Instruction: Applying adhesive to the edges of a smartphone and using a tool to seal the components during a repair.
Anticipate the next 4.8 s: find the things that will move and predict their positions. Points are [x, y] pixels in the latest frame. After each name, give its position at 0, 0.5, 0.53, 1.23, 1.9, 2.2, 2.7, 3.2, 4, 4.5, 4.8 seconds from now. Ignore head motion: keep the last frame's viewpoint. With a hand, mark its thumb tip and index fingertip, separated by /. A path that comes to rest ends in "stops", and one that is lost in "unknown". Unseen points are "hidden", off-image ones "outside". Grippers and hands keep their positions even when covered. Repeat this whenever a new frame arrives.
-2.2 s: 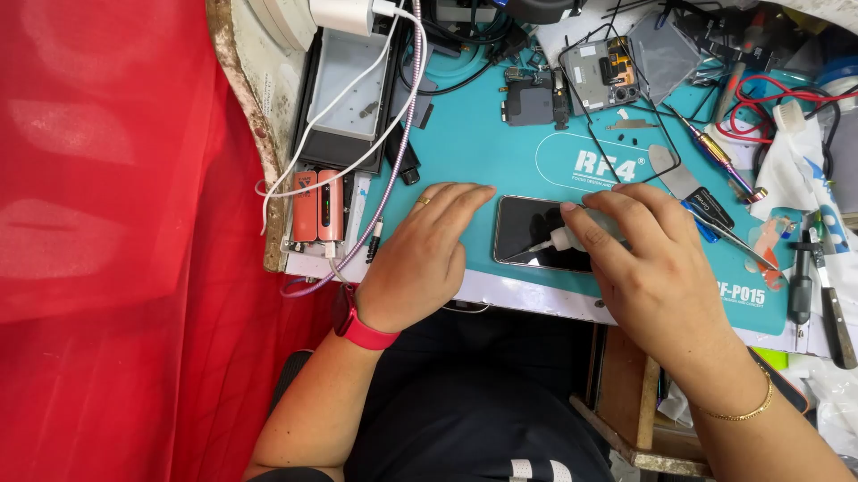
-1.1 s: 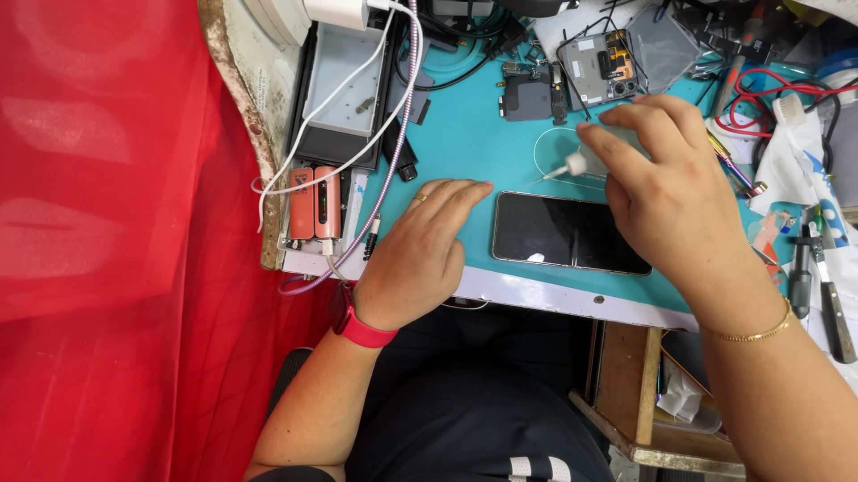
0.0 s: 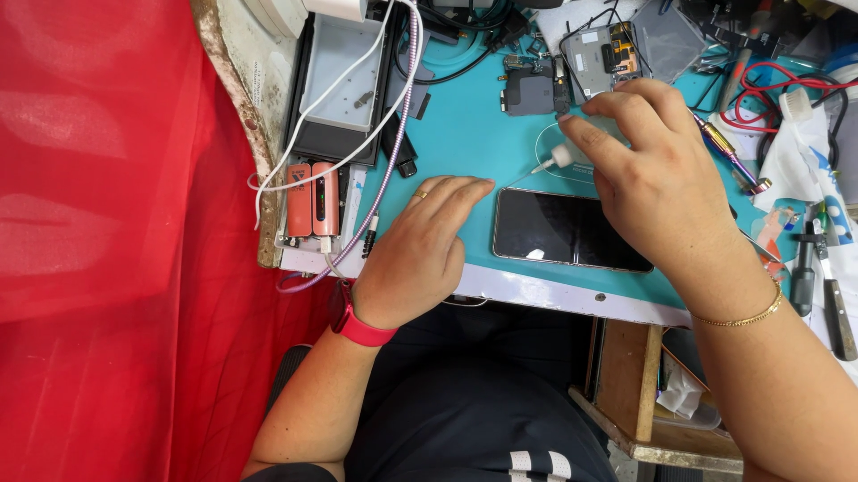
clear needle-tip squeeze bottle: [583, 147] [588, 160] [587, 166] [581, 212] [580, 213] [661, 206] [764, 257] [764, 256] [779, 249] [770, 223] [768, 223]
right hand: [611, 135]/[570, 119] [623, 157]/[573, 131] [623, 163]/[572, 137] [598, 202]/[562, 188] [599, 200]/[562, 188] [690, 211]/[652, 178] [786, 267]/[752, 230] [791, 267]/[751, 229] [793, 261]/[772, 218] [784, 242]/[762, 187] [784, 242]/[762, 188]

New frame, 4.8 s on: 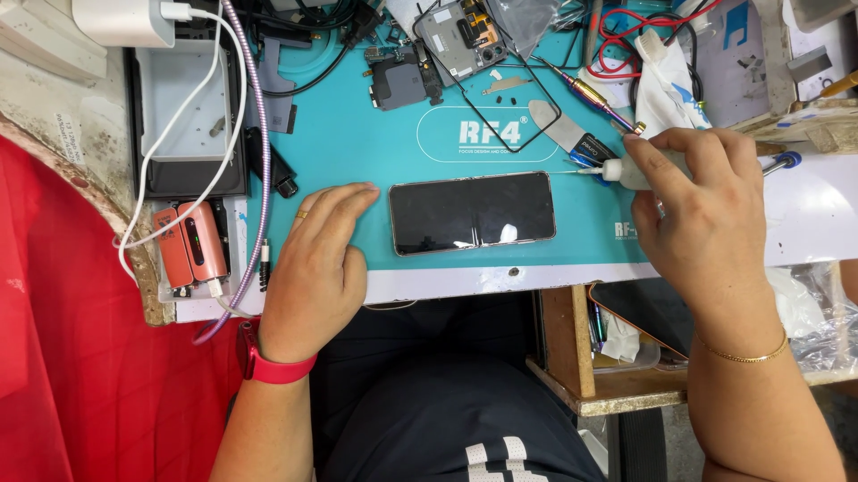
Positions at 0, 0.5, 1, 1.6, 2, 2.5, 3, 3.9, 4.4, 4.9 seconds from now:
clear needle-tip squeeze bottle: [638, 171] [637, 172] [649, 174] [591, 216] [595, 218] [606, 218] outside [843, 229] stops
metal tweezers: [611, 175] [611, 175] [611, 175] [611, 175] [611, 175] [611, 175] [611, 175] [656, 167] [752, 214] [787, 232]
left hand: [335, 245]/[375, 193] [335, 244]/[375, 192] [335, 246]/[375, 192] [334, 245]/[373, 193] [336, 244]/[375, 192] [336, 245]/[376, 193] [408, 242]/[407, 204] [460, 247]/[466, 205] [475, 239]/[481, 194] [522, 251]/[526, 169]
right hand: [664, 184]/[630, 138] [668, 185]/[632, 139] [672, 187]/[639, 142] [617, 217]/[575, 191] [626, 216]/[581, 193] [635, 216]/[589, 194] outside [652, 182]/[642, 164] [690, 196]/[698, 184] [651, 193]/[665, 186]

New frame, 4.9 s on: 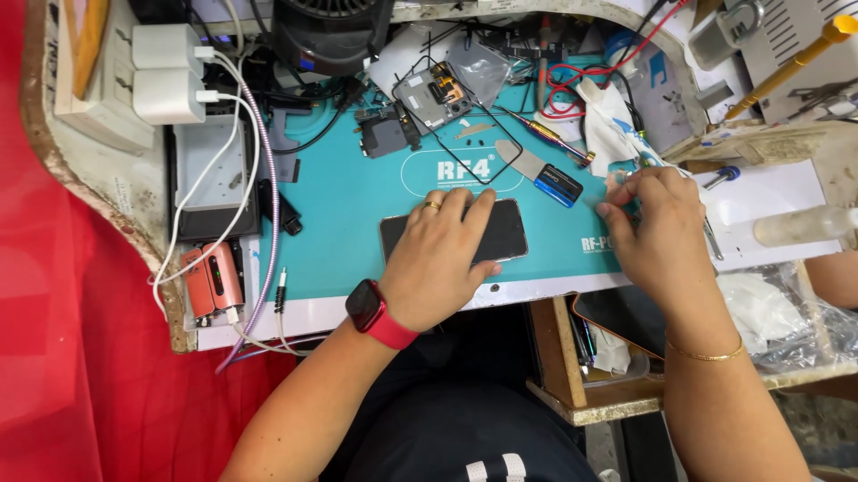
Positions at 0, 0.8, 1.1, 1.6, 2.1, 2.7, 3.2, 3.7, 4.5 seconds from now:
black-screen smartphone with silver frame: [463, 233] [462, 191] [459, 211] [462, 216] [465, 217] [465, 220] [469, 225] stops
orange and clear plastic pry strip: [621, 191] [629, 198] [554, 213] [544, 227] [542, 231] [537, 216] [552, 229] [551, 221] [522, 216]
left hand: [497, 267]/[491, 195] [492, 204]/[429, 141] [504, 196]/[413, 156] [501, 197]/[433, 174] [502, 201]/[435, 177] [501, 203]/[437, 184] [507, 210]/[443, 192] [507, 212]/[439, 194] [498, 209]/[446, 197]
right hand: [608, 209]/[618, 202] [607, 189]/[612, 185] [527, 203]/[537, 205] [512, 199]/[523, 212] [509, 199]/[523, 215] [513, 200]/[514, 205] [506, 208]/[505, 203] [501, 208]/[505, 184] [505, 211]/[509, 216]

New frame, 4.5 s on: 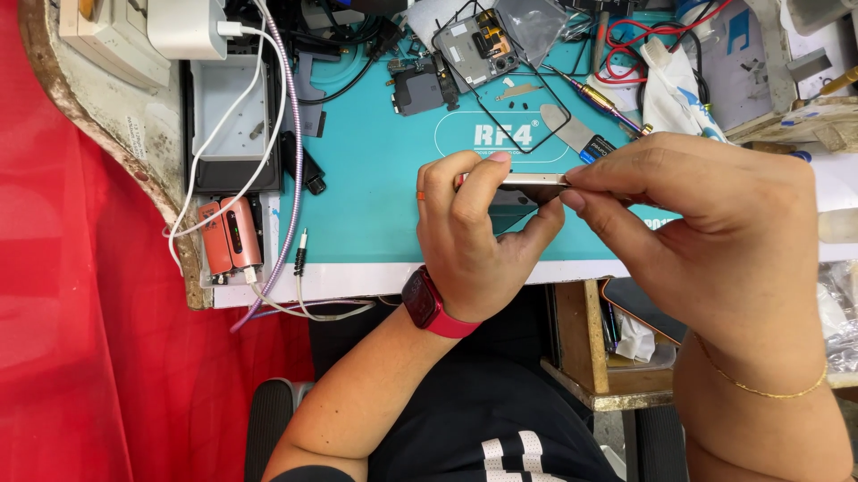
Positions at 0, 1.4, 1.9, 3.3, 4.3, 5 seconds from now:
clear needle-tip squeeze bottle: [839, 222] hidden [857, 227] [619, 220] [843, 207] [843, 207]
black-screen smartphone with silver frame: [516, 201] [530, 155] [470, 217] [464, 217] [470, 209] [460, 213]
orange and clear plastic pry strip: [585, 191] [639, 157] [549, 267] [547, 277] [548, 259] [532, 240]
left hand: [550, 181]/[501, 164] [549, 161]/[520, 86] [499, 247]/[520, 173] [503, 253]/[526, 176] [505, 236]/[502, 168] [505, 236]/[505, 163]
right hand: [570, 184]/[574, 191] [641, 189]/[679, 122] outside [640, 212]/[619, 201] [739, 218]/[755, 206] [532, 229]/[534, 257]

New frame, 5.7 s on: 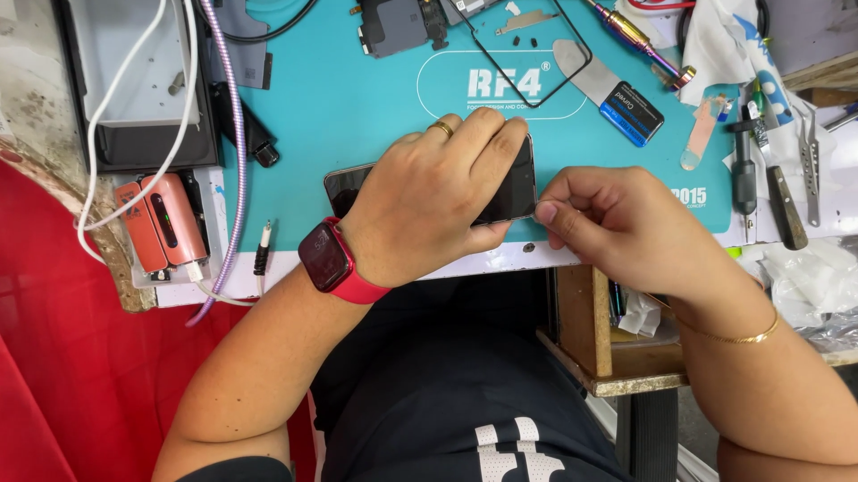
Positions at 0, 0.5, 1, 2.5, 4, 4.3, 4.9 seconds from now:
orange and clear plastic pry strip: [539, 217] [539, 207] [532, 212] [570, 206] [538, 204] [539, 204] [577, 193]
left hand: [496, 213]/[510, 131] [500, 223]/[505, 146] [502, 227]/[503, 140] [504, 227]/[503, 154] [507, 225]/[505, 145] stops
right hand: [543, 211]/[553, 239] [550, 215]/[547, 233] [541, 211]/[545, 240] [554, 213]/[541, 232] [541, 211]/[546, 234] [539, 207]/[546, 230] [536, 200]/[544, 223]

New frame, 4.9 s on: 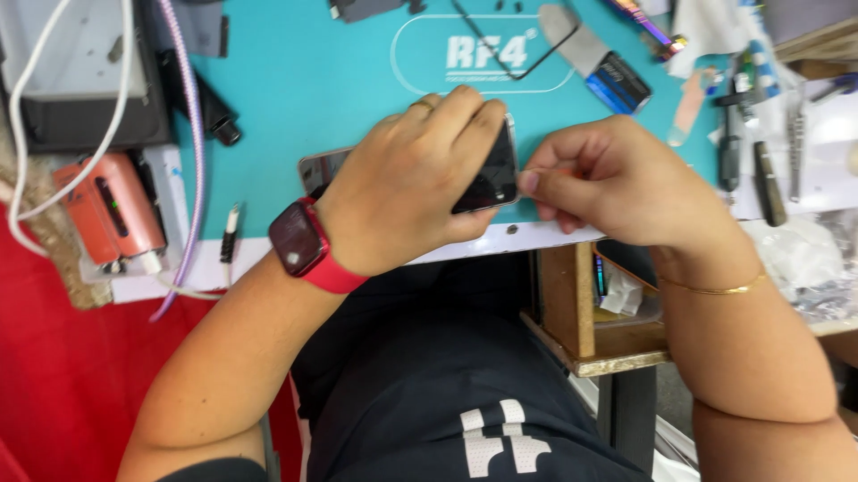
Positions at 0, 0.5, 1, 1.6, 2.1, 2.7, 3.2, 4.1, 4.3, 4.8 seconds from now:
black-screen smartphone with silver frame: [429, 170] [425, 158] [424, 156] [424, 153] [422, 146] [429, 133] [436, 135] stops
orange and clear plastic pry strip: [566, 171] [611, 101] stops
pale pink translucent plastic strip: hidden hidden [676, 64] [748, 41] [676, 162] [539, 184] [539, 186] [535, 187] [531, 190] [536, 194]
left hand: [486, 210]/[492, 123] [492, 191]/[486, 97] [492, 192]/[485, 96] [491, 183]/[480, 81] [485, 164]/[478, 56] [492, 143]/[476, 37] [502, 155]/[487, 40] [498, 139]/[483, 31] stops
right hand: [521, 179]/[530, 204] [727, 72]/[679, 59] [683, 71]/[695, 64] [741, 81]/[775, 63] [673, 157]/[672, 151] [539, 149]/[540, 160] [534, 141]/[544, 162] [537, 139]/[526, 150] [535, 141]/[525, 153] [532, 146]/[520, 164]

